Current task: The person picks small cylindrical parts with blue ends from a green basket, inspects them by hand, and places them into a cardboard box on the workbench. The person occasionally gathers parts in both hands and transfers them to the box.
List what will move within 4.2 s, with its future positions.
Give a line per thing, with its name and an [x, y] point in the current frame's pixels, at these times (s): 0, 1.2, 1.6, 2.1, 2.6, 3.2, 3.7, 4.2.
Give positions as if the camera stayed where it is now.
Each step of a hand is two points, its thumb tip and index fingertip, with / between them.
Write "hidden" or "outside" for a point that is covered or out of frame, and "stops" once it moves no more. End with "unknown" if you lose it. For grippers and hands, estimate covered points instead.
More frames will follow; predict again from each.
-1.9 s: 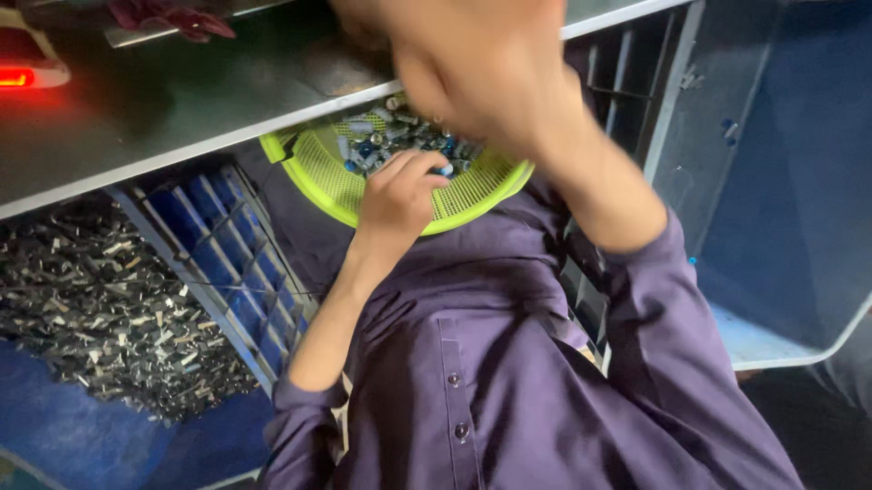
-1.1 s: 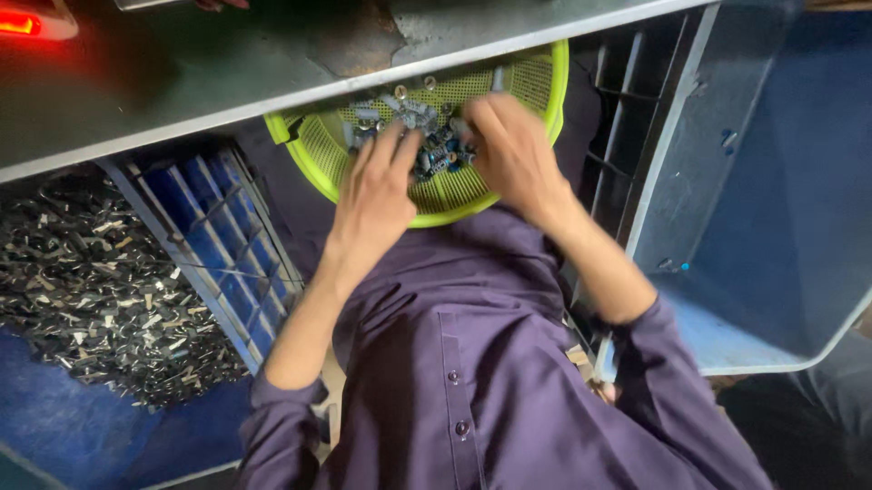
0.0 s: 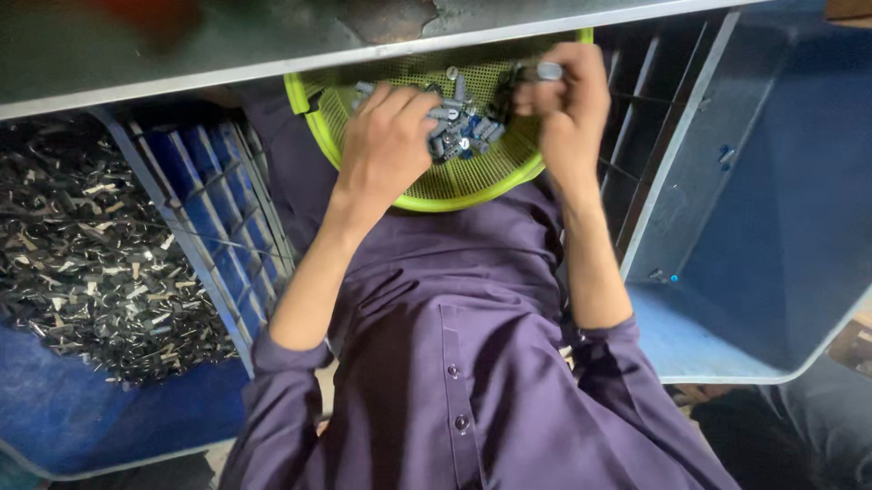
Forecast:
handful of grey cylindrical parts: [548, 73] hidden hidden hidden hidden hidden [445, 154] [492, 121]
left hand: [428, 124]/[436, 103] [407, 178]/[410, 148] [385, 147]/[392, 123] [412, 170]/[415, 146] [413, 177]/[415, 148] [415, 190]/[411, 181] [421, 184]/[412, 178] [398, 110]/[423, 130]
right hand: [534, 74]/[540, 61] [501, 119]/[487, 92] [477, 133]/[453, 110] [498, 140]/[477, 116] [473, 169]/[450, 136] [419, 203]/[440, 172] [442, 168]/[446, 156] [516, 83]/[482, 82]

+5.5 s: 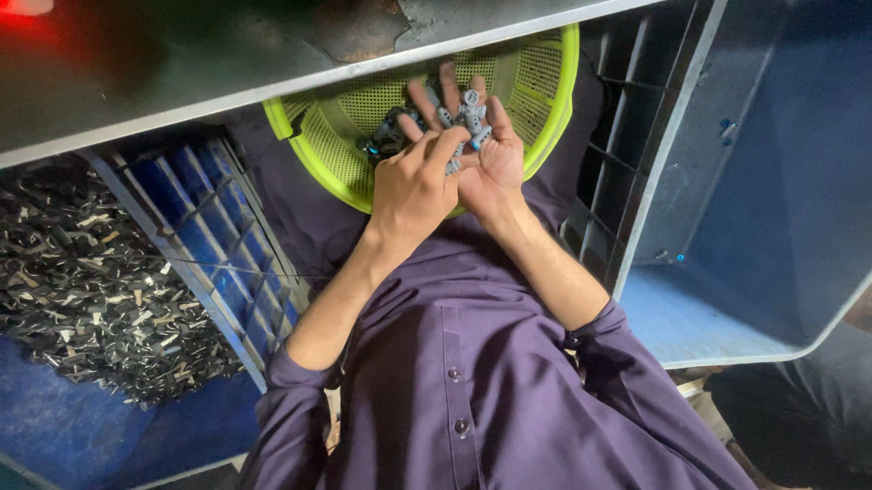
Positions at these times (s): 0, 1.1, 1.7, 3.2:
handful of grey cylindrical parts: [466, 125] [455, 137] [455, 144] [453, 132]
left hand: [465, 156]/[465, 134] [398, 128]/[398, 98] [364, 110]/[395, 117] [431, 135]/[427, 123]
right hand: [495, 95]/[479, 73] [455, 139]/[454, 130] [505, 113]/[456, 97] [477, 89]/[453, 87]

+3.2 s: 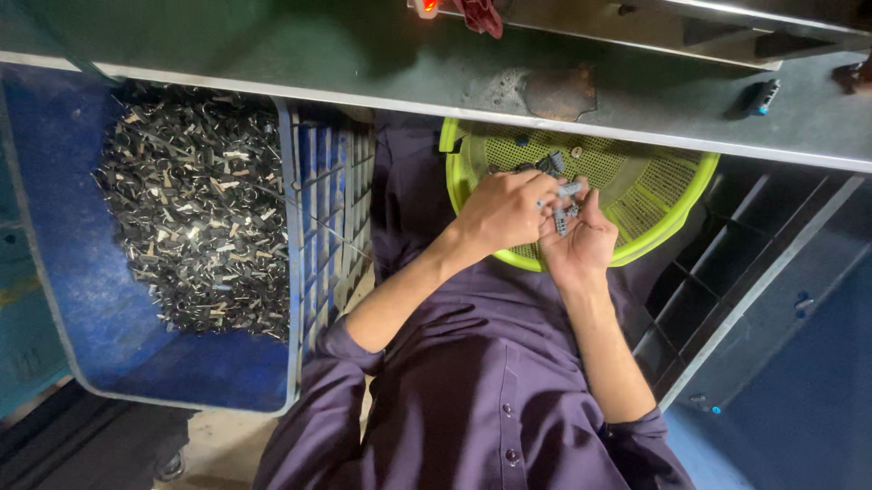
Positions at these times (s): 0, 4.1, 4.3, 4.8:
left hand: [549, 203]/[551, 191] [459, 207]/[449, 206] [492, 216]/[495, 206] [518, 177]/[531, 161]
right hand: [601, 181]/[582, 172] outside [743, 230]/[761, 218] [553, 176]/[560, 137]

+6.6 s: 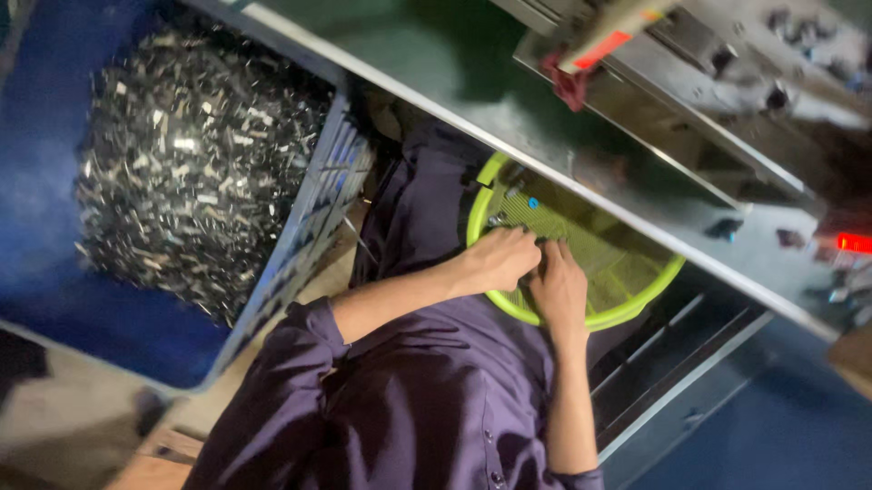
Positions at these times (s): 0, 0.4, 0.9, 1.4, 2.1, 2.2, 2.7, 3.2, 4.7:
handful of grey cylindrical parts: hidden [579, 256] hidden hidden hidden hidden [577, 270] hidden [610, 292]
left hand: [511, 271]/[519, 262] [515, 281]/[522, 265] [545, 260]/[543, 242] [535, 271]/[537, 251] [535, 286]/[523, 272] [533, 282]/[522, 273] [582, 255]/[578, 274] [575, 262]/[569, 264] [547, 285]/[544, 283]
right hand: [533, 260]/[541, 242] [567, 245]/[565, 239] [539, 277]/[544, 268] [529, 281]/[539, 271] [533, 288]/[538, 283] [538, 285]/[544, 281] [593, 265]/[579, 259] [583, 274]/[575, 286] [619, 276]/[601, 274]

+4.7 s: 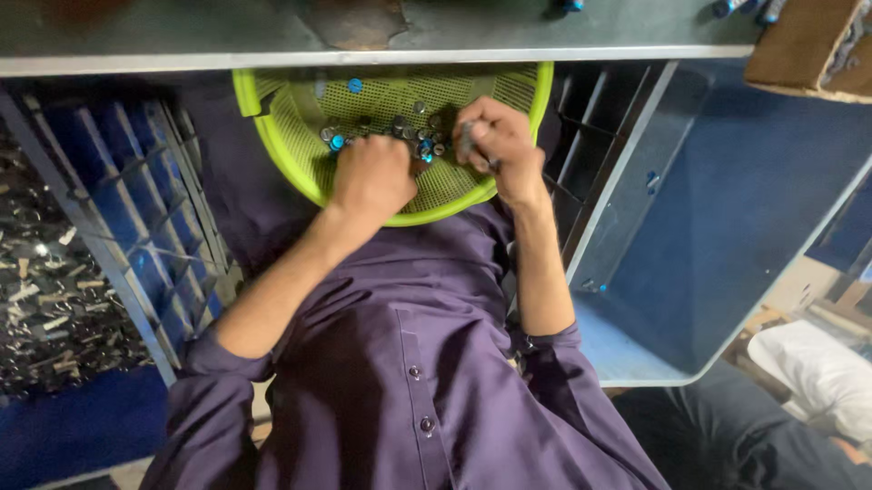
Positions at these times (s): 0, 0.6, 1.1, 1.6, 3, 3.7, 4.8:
handful of grey cylindrical parts: [471, 142] [485, 157] hidden hidden [440, 182] [466, 175] hidden
handful of grey cylindrical parts: hidden [359, 143] [352, 154] [343, 166] [361, 160] [364, 185] [378, 193]
left hand: [417, 163]/[413, 161] [386, 151]/[388, 152] [401, 164]/[412, 160] [381, 184]/[383, 163] [392, 166]/[400, 163] [378, 163]/[395, 167] [408, 178]/[409, 188]
right hand: [469, 119]/[456, 124] [444, 143]/[454, 154] [419, 175]/[429, 174] outside [421, 183]/[419, 165] [455, 175]/[445, 162] outside

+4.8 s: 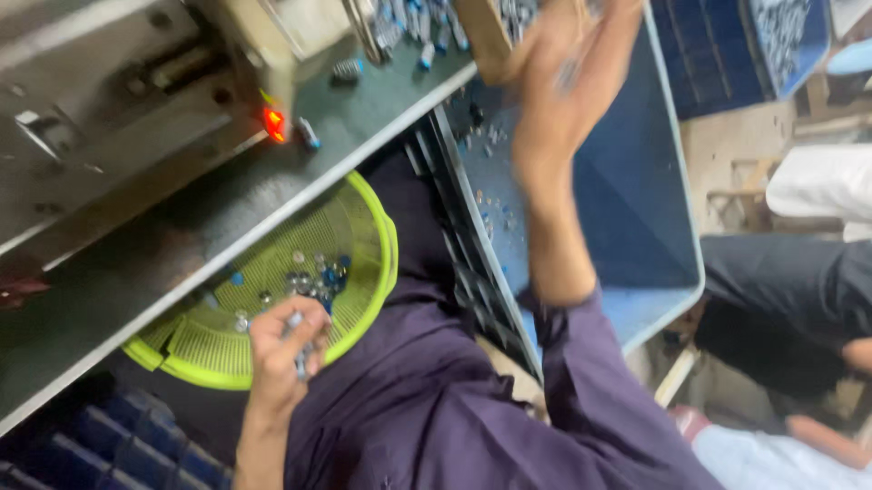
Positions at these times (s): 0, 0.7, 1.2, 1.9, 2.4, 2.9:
handful of grey cylindrical parts: [298, 343] [360, 300] hidden hidden hidden hidden
left hand: [314, 315]/[322, 321] [397, 299]/[383, 287] [317, 364]/[316, 362] [284, 335]/[285, 316] [287, 336]/[286, 322] [297, 329]/[296, 323]
right hand: [539, 34]/[571, 3] [348, 311]/[325, 287] unknown

